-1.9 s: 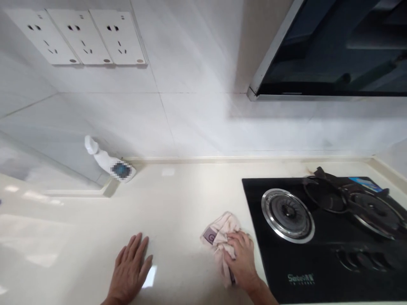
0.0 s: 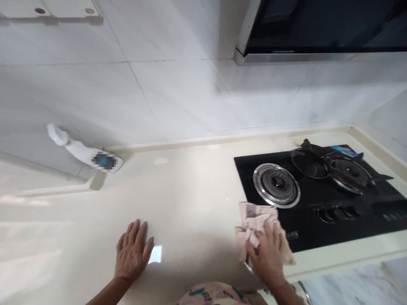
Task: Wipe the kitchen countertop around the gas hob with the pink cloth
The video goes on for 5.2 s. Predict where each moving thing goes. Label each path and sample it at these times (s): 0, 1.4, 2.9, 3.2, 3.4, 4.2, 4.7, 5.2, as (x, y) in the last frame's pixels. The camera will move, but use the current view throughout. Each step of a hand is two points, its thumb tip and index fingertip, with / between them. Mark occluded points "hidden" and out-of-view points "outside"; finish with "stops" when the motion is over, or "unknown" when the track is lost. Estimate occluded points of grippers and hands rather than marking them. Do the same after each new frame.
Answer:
pink cloth: (259, 229) (225, 175) (261, 267) (309, 243) (299, 243) (178, 269) (294, 247) (226, 269)
right hand: (251, 240)/(256, 231) (215, 182)/(218, 173) (273, 285)/(269, 270) (347, 272)/(332, 253) (346, 264)/(347, 256) (156, 296)/(163, 270) (298, 249)/(299, 246) (213, 277)/(221, 267)

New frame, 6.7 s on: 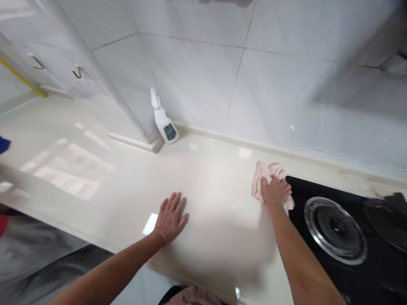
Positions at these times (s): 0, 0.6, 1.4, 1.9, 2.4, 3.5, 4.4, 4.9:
pink cloth: (271, 184) (217, 214) (230, 182) (258, 190) (195, 167) (270, 210) (260, 244) (229, 246)
left hand: (185, 214)/(186, 199) (184, 214)/(185, 198) (186, 216)/(186, 200) (186, 217)/(186, 201) (186, 218)/(186, 201) (185, 214)/(185, 199) (169, 218)/(173, 206) (169, 217)/(171, 206)
right hand: (264, 178)/(272, 177) (204, 223)/(207, 206) (221, 184)/(226, 175) (253, 190)/(255, 183) (184, 172)/(187, 163) (262, 210)/(265, 202) (248, 252)/(250, 242) (246, 247)/(238, 234)

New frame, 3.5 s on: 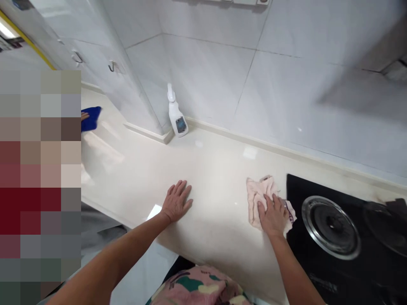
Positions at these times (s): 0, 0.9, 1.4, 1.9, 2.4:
pink cloth: (268, 203) (256, 232) (228, 229) (253, 234) (263, 236)
left hand: (190, 199)/(190, 186) (175, 201)/(179, 191) stops
right hand: (261, 203)/(265, 197) (244, 237)/(247, 230) (243, 230)/(236, 220) (262, 242)/(268, 232) (256, 244)/(263, 231)

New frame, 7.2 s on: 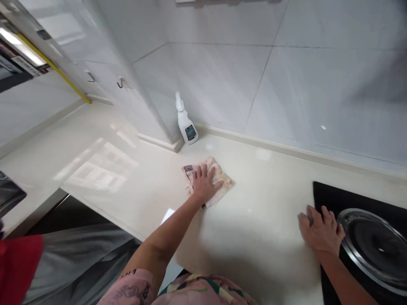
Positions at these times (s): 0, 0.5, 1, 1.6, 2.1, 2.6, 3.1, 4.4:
pink cloth: (208, 180) (249, 210) (246, 235) (224, 227) (237, 204) (284, 203) (323, 251) (372, 200)
left hand: (222, 183)/(214, 169) (268, 231)/(261, 203) (251, 256)/(252, 226) (187, 210)/(185, 197) (201, 211)/(202, 198) (207, 204)/(206, 193) (207, 203)/(205, 191) (206, 206)/(207, 190)
right hand: (304, 215)/(309, 208) (305, 214)/(310, 207) (304, 214)/(310, 207) (289, 209)/(290, 201) (230, 221)/(229, 202) (282, 214)/(284, 205) (344, 271)/(344, 259) (366, 187)/(380, 191)

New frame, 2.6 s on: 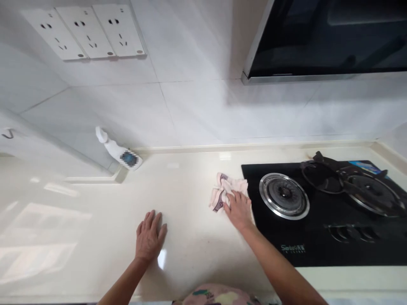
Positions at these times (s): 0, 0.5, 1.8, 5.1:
pink cloth: (229, 193) (257, 219) (280, 167) (318, 200)
right hand: (225, 203)/(226, 195) (264, 226)/(264, 218) (272, 160)/(280, 159) (295, 194)/(302, 190)

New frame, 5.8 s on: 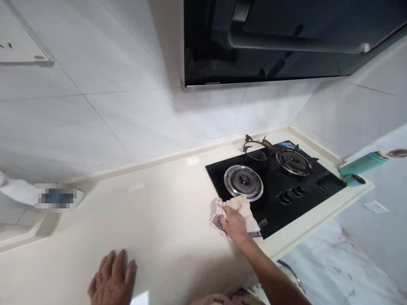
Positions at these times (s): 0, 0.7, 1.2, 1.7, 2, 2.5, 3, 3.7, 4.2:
pink cloth: (253, 213) (251, 220) (250, 222) (250, 222) (252, 222) (226, 230) (263, 214) (272, 210) (230, 214)

